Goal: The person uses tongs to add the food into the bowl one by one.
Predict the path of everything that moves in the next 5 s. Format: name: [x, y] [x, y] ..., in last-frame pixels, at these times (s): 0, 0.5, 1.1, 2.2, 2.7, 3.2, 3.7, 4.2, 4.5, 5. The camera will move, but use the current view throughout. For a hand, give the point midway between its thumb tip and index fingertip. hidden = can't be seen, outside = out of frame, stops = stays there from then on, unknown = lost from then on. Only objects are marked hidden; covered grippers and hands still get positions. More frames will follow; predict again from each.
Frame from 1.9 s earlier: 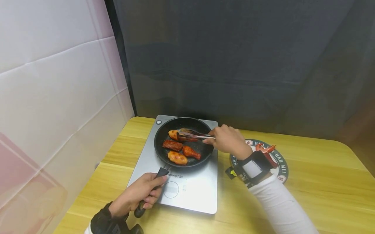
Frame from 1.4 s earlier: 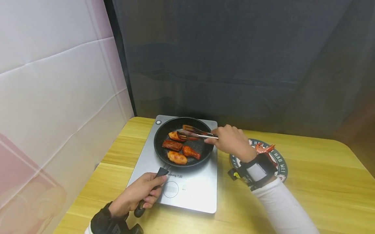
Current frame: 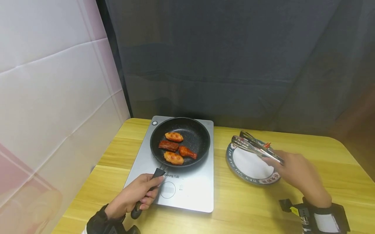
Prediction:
metal tongs: [257, 147] [277, 156] [291, 163] [283, 164] [281, 164] [281, 164] [282, 165] [282, 163] [277, 158] [256, 145]
dark red sausage: [265, 158] [265, 158] [265, 158] [265, 158] [265, 158] [265, 158] [264, 154] [262, 152] [255, 145] [232, 133]
right hand: [270, 156] [291, 165] [307, 173] [299, 176] [297, 177] [296, 176] [297, 175] [298, 174] [291, 168] [270, 155]

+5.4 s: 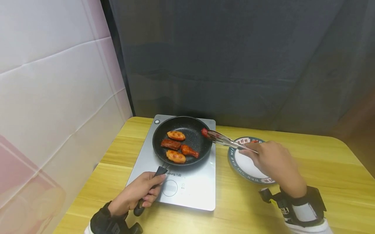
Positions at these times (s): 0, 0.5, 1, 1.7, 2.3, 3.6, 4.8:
metal tongs: [230, 142] [212, 142] [207, 141] [209, 140] [224, 137] [274, 154] [277, 159]
dark red sausage: [207, 133] [192, 140] [191, 141] stops
right hand: [247, 150] [227, 150] [225, 151] [225, 149] [241, 146] [288, 163] [292, 165]

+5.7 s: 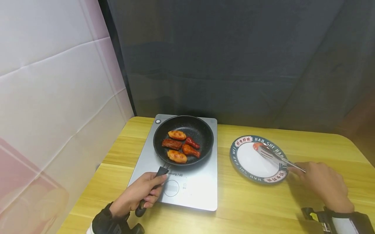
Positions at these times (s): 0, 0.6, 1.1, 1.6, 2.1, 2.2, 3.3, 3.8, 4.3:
metal tongs: [279, 159] [270, 145] [236, 131] [210, 132] [208, 133] [208, 133] [224, 127] [264, 146] hidden
orange-red shrimp: [258, 148] [247, 135] [213, 124] [194, 129] [192, 132] stops
right hand: [293, 168] [285, 153] [254, 141] [230, 140] [226, 140] [225, 140] [245, 139] [284, 159] unknown

